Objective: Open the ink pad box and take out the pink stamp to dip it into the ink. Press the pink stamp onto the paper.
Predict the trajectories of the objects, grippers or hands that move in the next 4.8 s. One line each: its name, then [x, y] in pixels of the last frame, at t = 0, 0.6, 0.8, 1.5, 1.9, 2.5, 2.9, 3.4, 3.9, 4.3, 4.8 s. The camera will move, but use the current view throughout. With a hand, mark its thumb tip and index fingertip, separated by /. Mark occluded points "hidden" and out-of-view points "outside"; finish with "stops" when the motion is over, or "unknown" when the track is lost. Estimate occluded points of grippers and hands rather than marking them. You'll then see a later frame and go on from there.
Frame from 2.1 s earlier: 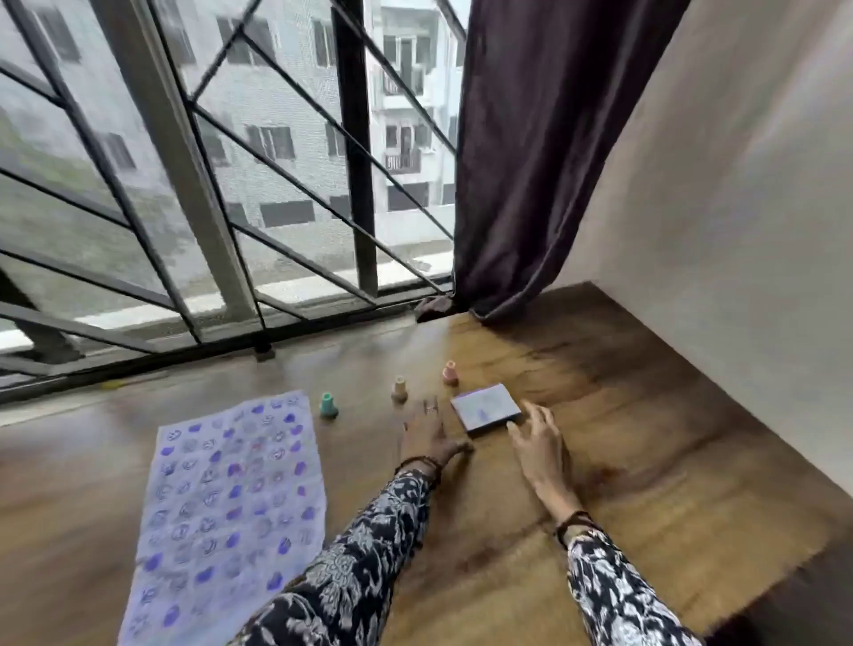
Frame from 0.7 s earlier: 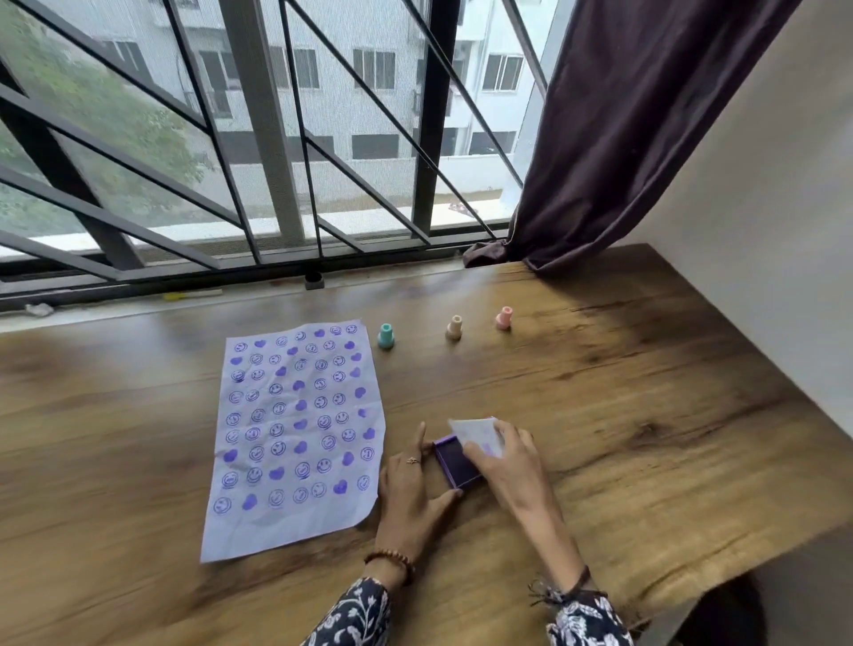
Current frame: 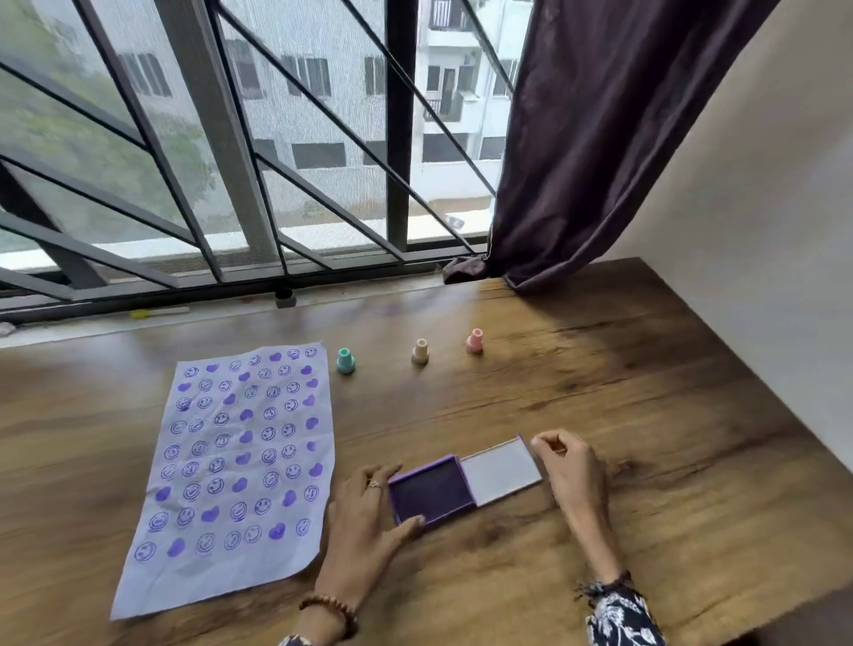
pink stamp: [476, 341] [478, 340] [484, 354] [449, 449] [445, 494] [422, 496] [423, 490] [282, 557] [108, 584] [123, 589] [251, 501]
yellow smiley stamp cap: hidden hidden [471, 359] [390, 422] [393, 435] stops
left hand: [424, 516]/[406, 459] [474, 355]/[469, 349] [475, 364]/[476, 356] [394, 421]/[395, 409] [405, 500]/[396, 446] [414, 525]/[396, 460] [414, 527]/[396, 461] [140, 545]/[159, 497] [136, 577]/[154, 510] [129, 568]/[149, 507] [104, 534]/[141, 492]
right hand: [535, 441]/[534, 446] [472, 344]/[475, 341] [478, 363]/[477, 356] [459, 440]/[438, 446] [443, 491]/[443, 490] [419, 480]/[423, 482] [427, 485]/[433, 487] [280, 550]/[277, 565] [106, 572]/[125, 568] [132, 574]/[142, 572] [256, 497]/[253, 501]

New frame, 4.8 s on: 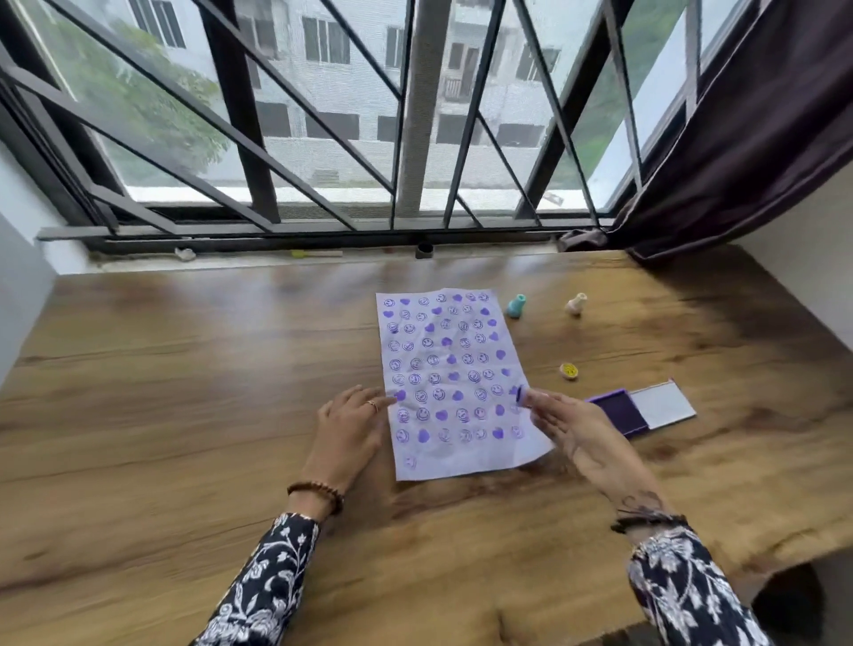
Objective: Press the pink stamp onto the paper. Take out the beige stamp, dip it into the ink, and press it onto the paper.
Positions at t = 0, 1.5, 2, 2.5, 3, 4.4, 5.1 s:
pink stamp: [525, 396] [625, 333] [625, 292] [619, 298] stops
beige stamp: [576, 305] [576, 305] [575, 303] [617, 330] [649, 354] [611, 402] [427, 463]
yellow smiley stamp cap: [568, 370] [607, 336] hidden hidden hidden hidden hidden
beige stamp cap: hidden hidden hidden hidden [640, 353] [504, 377] [396, 412]
left hand: [374, 420]/[396, 391] [610, 338]/[612, 333] [582, 311]/[573, 297] [615, 340]/[614, 328] [651, 364]/[645, 346] [510, 384]/[509, 370] [402, 422]/[405, 406]
right hand: [528, 394]/[522, 397] [632, 328]/[638, 323] [628, 291]/[624, 275] [620, 327]/[618, 307] [650, 348]/[645, 346] [604, 401]/[603, 404] [420, 469]/[419, 459]

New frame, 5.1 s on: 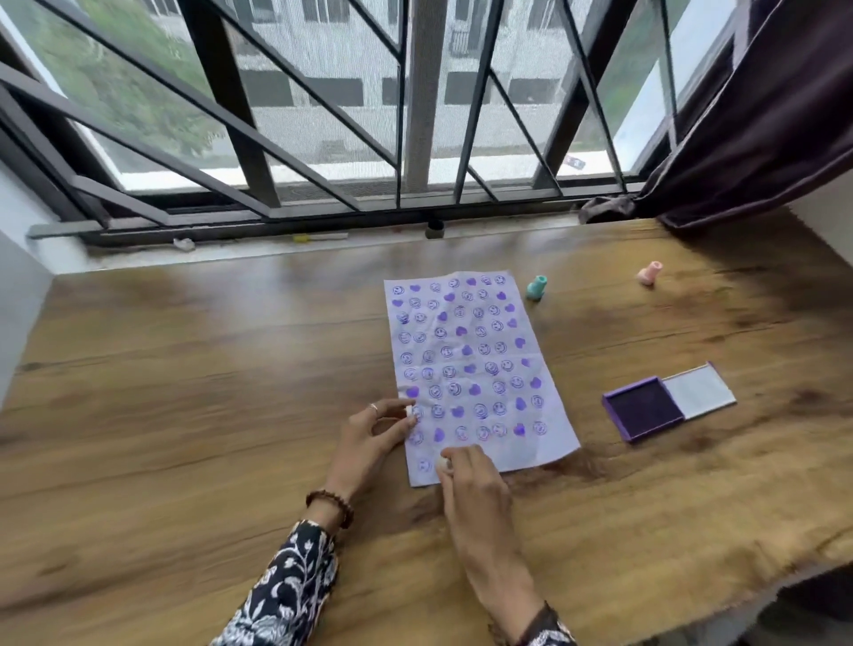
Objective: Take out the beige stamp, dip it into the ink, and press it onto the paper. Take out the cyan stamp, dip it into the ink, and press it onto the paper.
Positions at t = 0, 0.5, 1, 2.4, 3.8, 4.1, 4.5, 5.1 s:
beige stamp: [444, 465] [474, 430] [566, 387] [604, 283] stops
cyan stamp: [536, 288] [536, 288] [536, 288] [536, 288] [676, 378] [707, 375] [644, 407] [508, 431]
beige stamp cap: [409, 412] [420, 410] [534, 389] hidden hidden hidden hidden hidden
cyan stamp cap: hidden hidden hidden hidden [623, 363] [618, 378] [609, 383] [421, 385]
left hand: [415, 422]/[418, 404] [424, 420]/[424, 405] [533, 390]/[540, 384] [605, 295]/[608, 294] [628, 370]/[629, 356] [621, 382]/[627, 385] [617, 384]/[609, 386] [425, 394]/[427, 387]
right hand: [437, 472]/[435, 461] [465, 434]/[465, 431] [564, 396]/[569, 380] [623, 288]/[620, 274] [686, 379]/[687, 372] [707, 376]/[703, 369] [647, 401]/[649, 393] [522, 434]/[500, 426]

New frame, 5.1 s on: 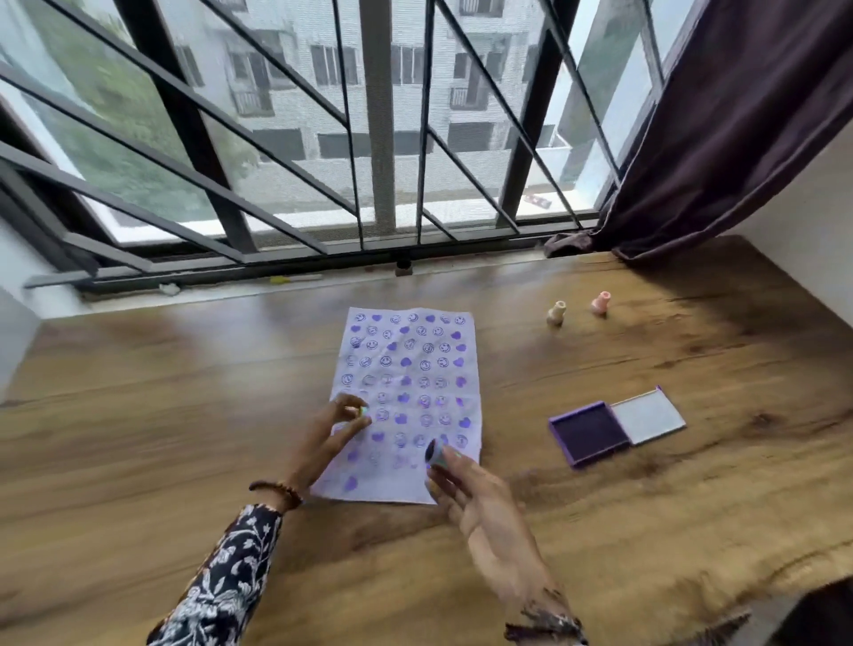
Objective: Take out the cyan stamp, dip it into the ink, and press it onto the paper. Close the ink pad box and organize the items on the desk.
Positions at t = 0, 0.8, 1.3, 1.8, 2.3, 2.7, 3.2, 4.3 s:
cyan stamp: [437, 456] [399, 488] [415, 461] [475, 405] [543, 389] [552, 353] [498, 321] [493, 319]
paper with purple stamp prints: [404, 400] [395, 401] [391, 400] [381, 404] stops
cyan stamp cap: [364, 413] [354, 448] [351, 439] [455, 409] [535, 388] [554, 349] hidden hidden
left hand: [368, 422]/[368, 415] [360, 452]/[360, 441] [358, 442]/[355, 434] [452, 414]/[463, 408] [529, 388]/[542, 391] [558, 368]/[556, 348] [501, 321]/[492, 314] [580, 461]/[547, 404]
right hand: [443, 456]/[429, 451] [393, 481]/[387, 467] [403, 468]/[403, 459] [482, 417]/[480, 391] [563, 393]/[563, 371] [573, 349]/[568, 327] [505, 312]/[503, 306] [677, 423]/[676, 416]

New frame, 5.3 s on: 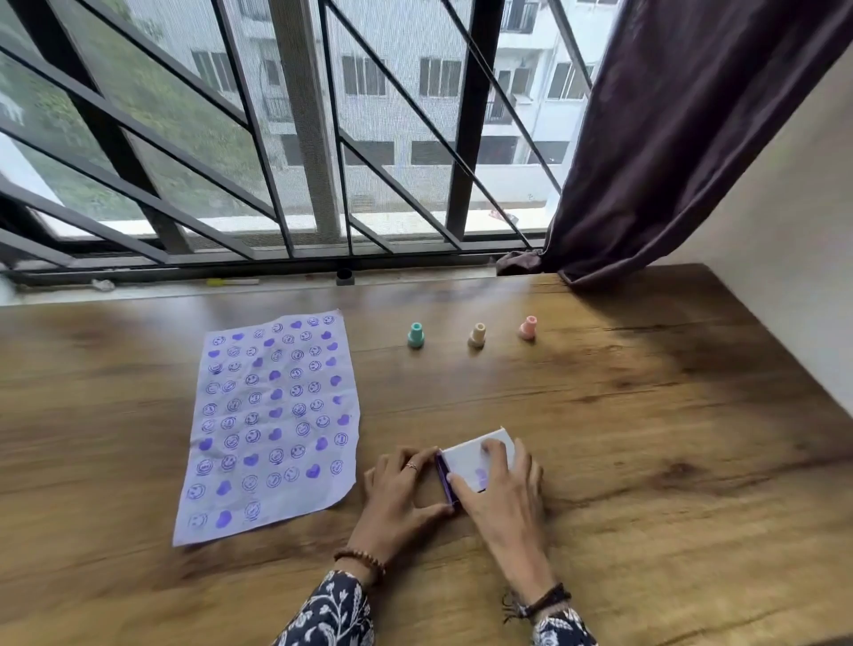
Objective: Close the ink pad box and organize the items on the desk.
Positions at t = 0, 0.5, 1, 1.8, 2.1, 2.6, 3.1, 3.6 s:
purple ink pad base: [460, 478] [472, 458] [471, 460] [501, 450] [573, 386] [574, 369] [567, 378] [567, 378]
white ink pad lid: [480, 461] [480, 482] [474, 470] [501, 445] [572, 382] [573, 364] [565, 373] [565, 373]
paper with purple stamp prints: [271, 421] [271, 421] [271, 421] [271, 421] [271, 421] [271, 421] [280, 416] [317, 413]
left hand: [455, 501]/[438, 441] [451, 501]/[435, 439] [450, 502]/[438, 441] [478, 471]/[468, 459] [551, 397]/[539, 386] [530, 401]/[526, 390] [207, 502]/[208, 468] [238, 505]/[235, 467]
right hand: [451, 471]/[485, 438] [451, 500]/[493, 465] [443, 484]/[490, 449] [537, 458]/[532, 441] [602, 391]/[599, 382] [559, 393]/[564, 374] [321, 470]/[332, 441] [358, 490]/[372, 457]

